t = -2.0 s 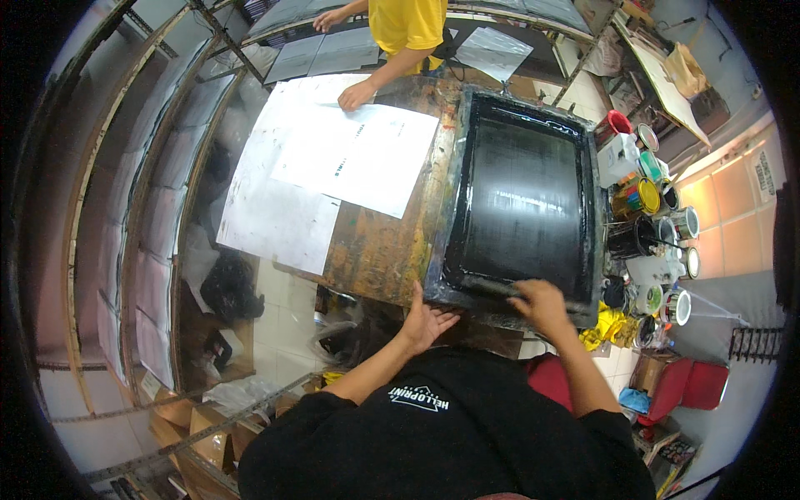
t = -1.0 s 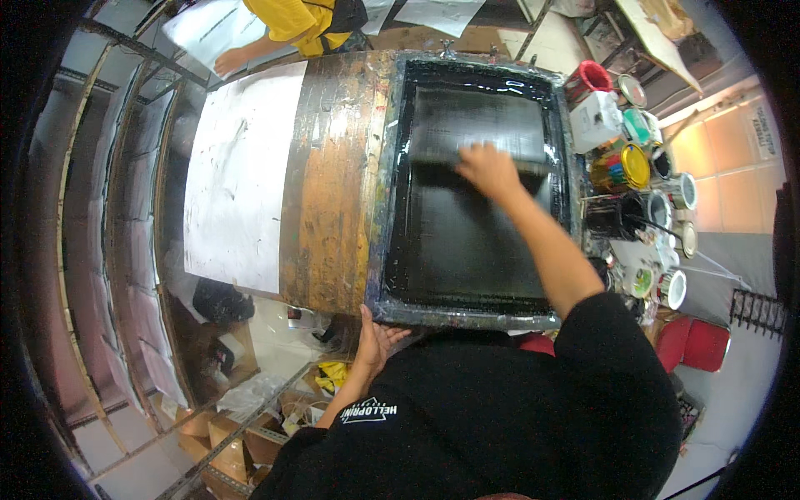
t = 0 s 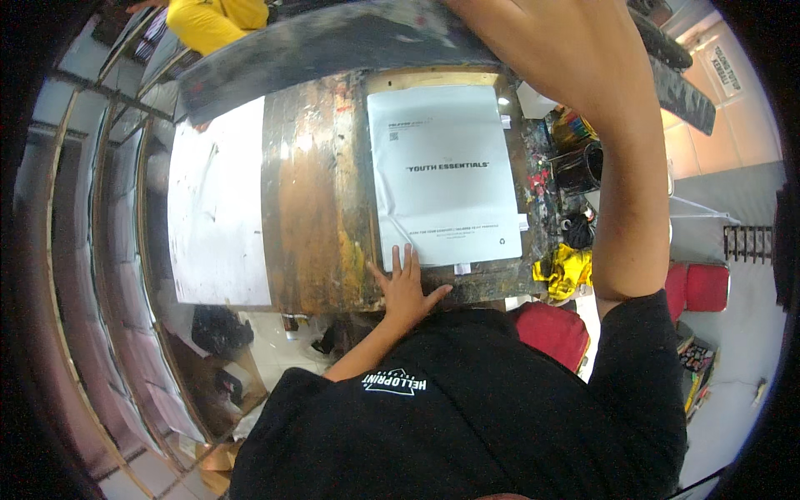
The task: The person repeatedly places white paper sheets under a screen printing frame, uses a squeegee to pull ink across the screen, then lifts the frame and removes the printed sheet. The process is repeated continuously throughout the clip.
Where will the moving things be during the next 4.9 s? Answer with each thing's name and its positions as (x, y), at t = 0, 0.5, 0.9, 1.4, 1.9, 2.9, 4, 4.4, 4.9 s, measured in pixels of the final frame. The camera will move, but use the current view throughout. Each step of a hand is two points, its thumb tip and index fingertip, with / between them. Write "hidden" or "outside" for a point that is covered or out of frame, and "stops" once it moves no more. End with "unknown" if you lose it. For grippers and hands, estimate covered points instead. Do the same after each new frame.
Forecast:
black screen printing frame: (425, 37) outside (437, 119) (448, 167) (441, 172) (440, 117) (438, 64) (444, 172) (442, 177)
ink-stained squeegee: (631, 25) outside (513, 103) (463, 258) (434, 75) (507, 77) (520, 32) (465, 273) (435, 102)
white sheet: (445, 172) (372, 187) (244, 201) (244, 201) (244, 201) hidden hidden hidden hidden
white sheet: hidden (457, 193) (457, 193) hidden hidden (444, 183) (273, 186) (266, 190) (266, 190)
left hand: (448, 286)/(413, 248) (285, 243)/(270, 219) (328, 233)/(317, 182) (360, 277)/(398, 277) (353, 295)/(384, 300) (440, 286)/(406, 247) (270, 201)/(241, 178) (355, 282)/(393, 277) (353, 294)/(381, 297)
right hand: outside outside (466, 108)/(480, 54) (445, 271)/(441, 247) (410, 84)/(419, 75) (466, 81)/(484, 48) (473, 41)/outside (454, 286)/(456, 264) (415, 114)/(420, 101)

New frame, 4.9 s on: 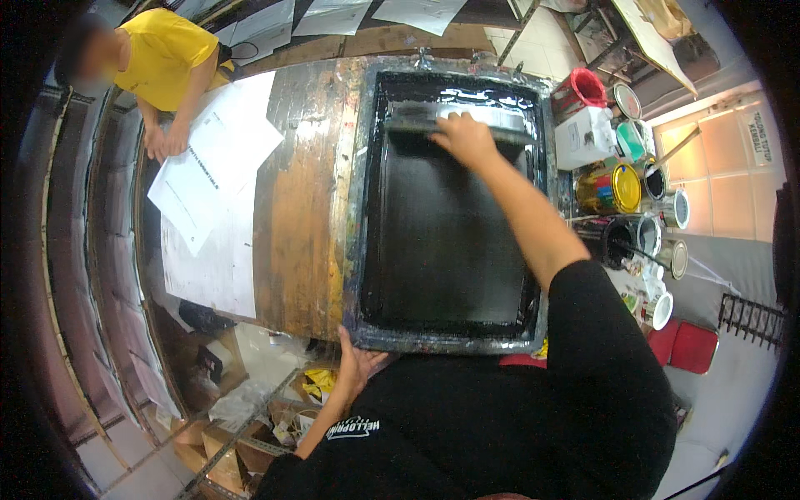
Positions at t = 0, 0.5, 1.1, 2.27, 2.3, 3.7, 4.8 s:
black screen printing frame: (450, 212) (454, 224) (437, 331) (419, 161) (401, 164) (426, 173) (463, 250)
ink-stained squeegee: (456, 129) (467, 223) (552, 333) (754, 266) (758, 268) hidden (465, 326)
white sheet: hidden hidden (448, 239) (276, 213) (267, 216) (267, 216) hidden
white sheet: hidden hidden hidden (423, 355) (423, 355) (475, 266) hidden
left hand: (338, 326)/(367, 324) (331, 339)/(362, 327) (427, 330)/(396, 282) (217, 233)/(190, 223) (245, 227)/(221, 211) (405, 278)/(369, 243) (309, 339)/(368, 323)
right hand: (432, 140)/(440, 125) (432, 226)/(449, 210) (471, 332)/(527, 283) (573, 75)/(622, 108) (577, 83)/(622, 113) (553, 42)/(620, 45) (441, 329)/(454, 311)

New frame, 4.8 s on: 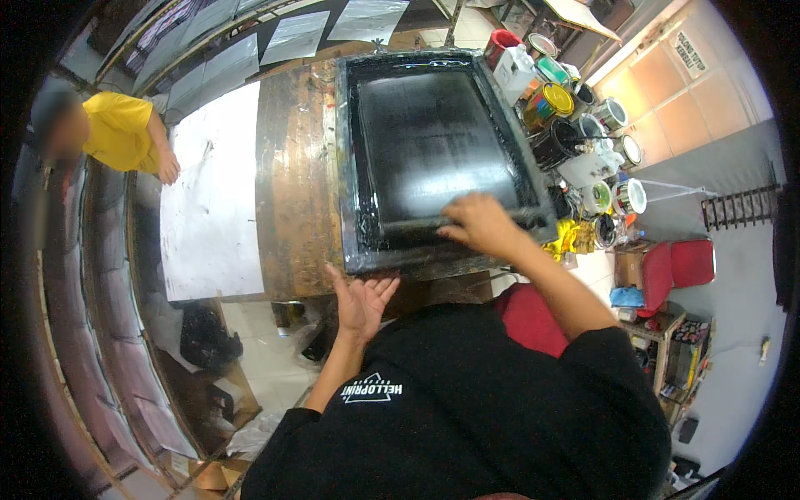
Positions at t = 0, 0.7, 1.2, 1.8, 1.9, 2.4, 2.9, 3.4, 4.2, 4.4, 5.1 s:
black screen printing frame: (438, 156) (424, 166) (425, 153) (404, 60) (397, 45) outside (402, 32) (437, 149) (416, 163) (419, 159) (422, 92)
ink-stained squeegee: (460, 225) (406, 90) (444, 177) (554, 32) (554, 15) (515, 118) (484, 187) (464, 228) (407, 74) (415, 105) (472, 71)
white sheet: hidden hidden hidden (426, 160) (424, 159) (429, 153) (281, 186) (281, 186) (281, 186) (281, 186) hidden
white sheet: hidden hidden hidden hidden hidden (460, 39) (460, 39) hidden hidden hidden (413, 186)
left hand: (322, 265)/(373, 260) (339, 282)/(371, 290) (334, 276)/(367, 273) (434, 271)/(396, 232) (438, 275)/(397, 235) (358, 216)/(343, 193) (331, 223)/(316, 202) (318, 267)/(366, 272) (344, 282)/(371, 290) (348, 284)/(365, 287) (430, 253)/(393, 219)
right hand: (440, 232)/(447, 216) (388, 97)/(394, 89) (421, 185)/(430, 167) (434, 7)/(467, 19) outside outside outside/(465, 1) (439, 242)/(446, 225) (390, 78)/(398, 72) (400, 116)/(405, 104) (444, 81)/(458, 62)

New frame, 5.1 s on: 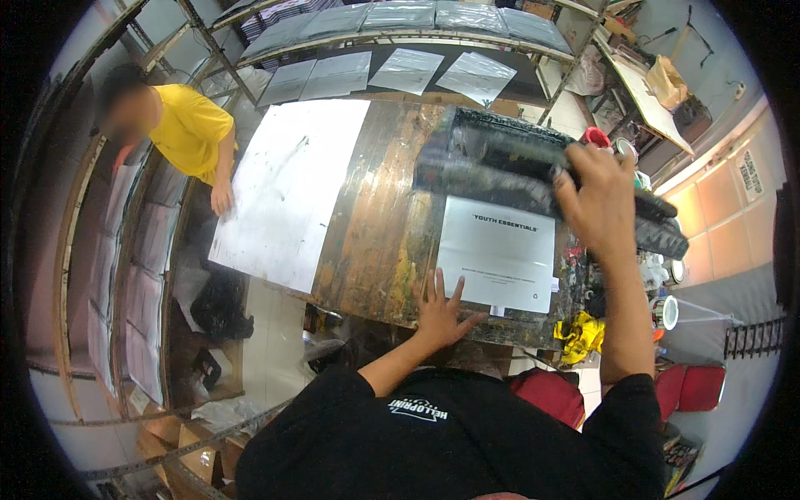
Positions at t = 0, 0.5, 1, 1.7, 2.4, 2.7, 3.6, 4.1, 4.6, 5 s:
black screen printing frame: (538, 175) (540, 74) (546, 121) (505, 218) (493, 231) (493, 226) (550, 151) (556, 68) (555, 126) (518, 215)
ink-stained squeegee: (581, 171) (591, 60) (595, 100) (516, 292) (505, 168) (507, 164) (589, 140) (590, 47) (587, 111) (531, 272)
white sheet: (498, 250) (514, 193) (395, 217) (251, 210) (251, 210) (251, 210) hidden hidden hidden hidden
white sheet: hidden hidden (507, 202) hidden hidden hidden (497, 238) (524, 201) (352, 221) (301, 223)
left hand: (480, 314)/(457, 272) (504, 282)/(491, 249) (318, 259)/(305, 234) (404, 288)/(423, 298) (397, 309)/(413, 321) (394, 313)/(406, 322) (479, 327)/(457, 285) (486, 274)/(470, 243) (269, 240)/(263, 217) (398, 267)/(427, 258)
right hand: (558, 172)/(572, 159) (570, 51)/(583, 59) (566, 89)/(588, 95) (503, 300)/(511, 286) (488, 171)/(494, 162) (487, 169)/(495, 161) (565, 138)/(580, 130) (568, 37)/(582, 51) (558, 96)/(573, 98) (511, 271)/(521, 245)

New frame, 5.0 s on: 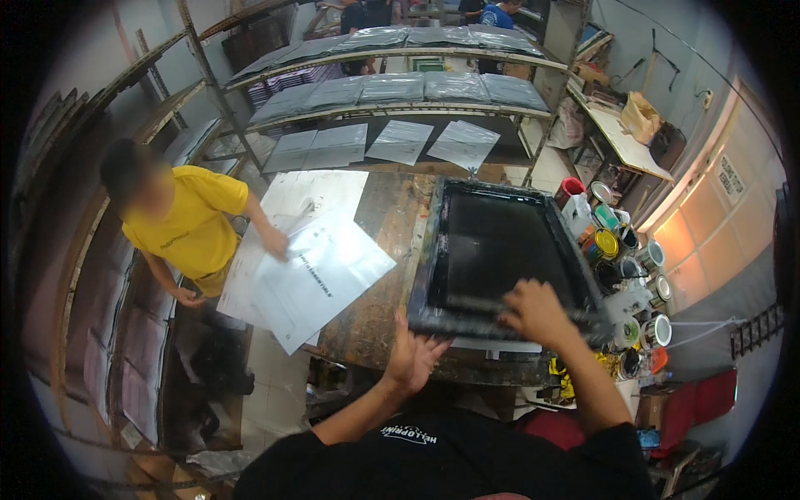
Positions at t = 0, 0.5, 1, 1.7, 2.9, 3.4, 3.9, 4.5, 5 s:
black screen printing frame: (502, 262) (490, 280) (484, 285) (497, 253) (521, 167) (514, 229) (493, 280) (484, 287) (504, 259)
ink-stained squeegee: (519, 311) (493, 318) (493, 206) (534, 272) (556, 144) (549, 237) (491, 357) (496, 202) (519, 322)
white sheet: (494, 344) (494, 344) (494, 344) (494, 344) (388, 284) (323, 261) stops
left hand: (399, 313)/(424, 308) (399, 349)/(415, 365) (392, 357)/(411, 370) (406, 303)/(439, 292) (319, 308)/(307, 283) (443, 301)/(446, 264) (405, 345)/(424, 362) (393, 366)/(408, 376) (400, 344)/(428, 343)
right hand: (500, 312)/(507, 290) (478, 329)/(479, 306) (477, 208)/(482, 201) (520, 280)/(532, 267) (538, 136)/(554, 140) (524, 234)/(541, 196) (473, 371)/(475, 351) (477, 204)/(483, 200) (495, 329)/(509, 312)

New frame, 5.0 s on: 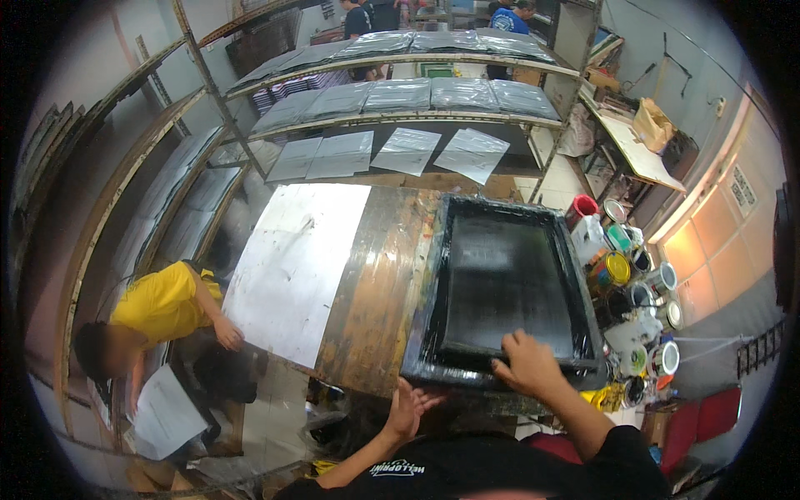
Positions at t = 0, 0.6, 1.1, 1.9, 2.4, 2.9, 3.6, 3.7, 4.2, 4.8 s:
black screen printing frame: (506, 290) (533, 222) (539, 169) (506, 303) (492, 308) (487, 305) (512, 267) (512, 262) (532, 171) (521, 199)
ink-stained squeegee: (519, 357) (558, 205) (565, 146) (520, 353) (493, 329) (503, 225) (548, 242) (549, 235) (630, 155) (569, 179)
white sheet: hidden (491, 314) (483, 300) (329, 269) (329, 269) (329, 269) (329, 269) (329, 269) hidden hidden
white sheet: hidden hidden hidden hidden hidden hidden (490, 322) (490, 322) (508, 294) (362, 297)
left hand: (394, 379)/(425, 374) (477, 405)/(451, 366) (429, 343)/(416, 325) (384, 364)/(423, 354) (392, 378)/(414, 392) (385, 387)/(400, 398) (468, 386)/(450, 339) (468, 395)/(448, 351) (471, 352)/(462, 329) (333, 296)/(317, 272)
right hand: (493, 364)/(509, 346) (542, 204)/(557, 202) (535, 139)/(551, 146) (498, 354)/(510, 332) (475, 339)/(477, 317) (482, 230)/(490, 222) (526, 246)/(542, 228) (527, 236)/(542, 213) (542, 127)/(553, 131) (543, 175)/(556, 155)

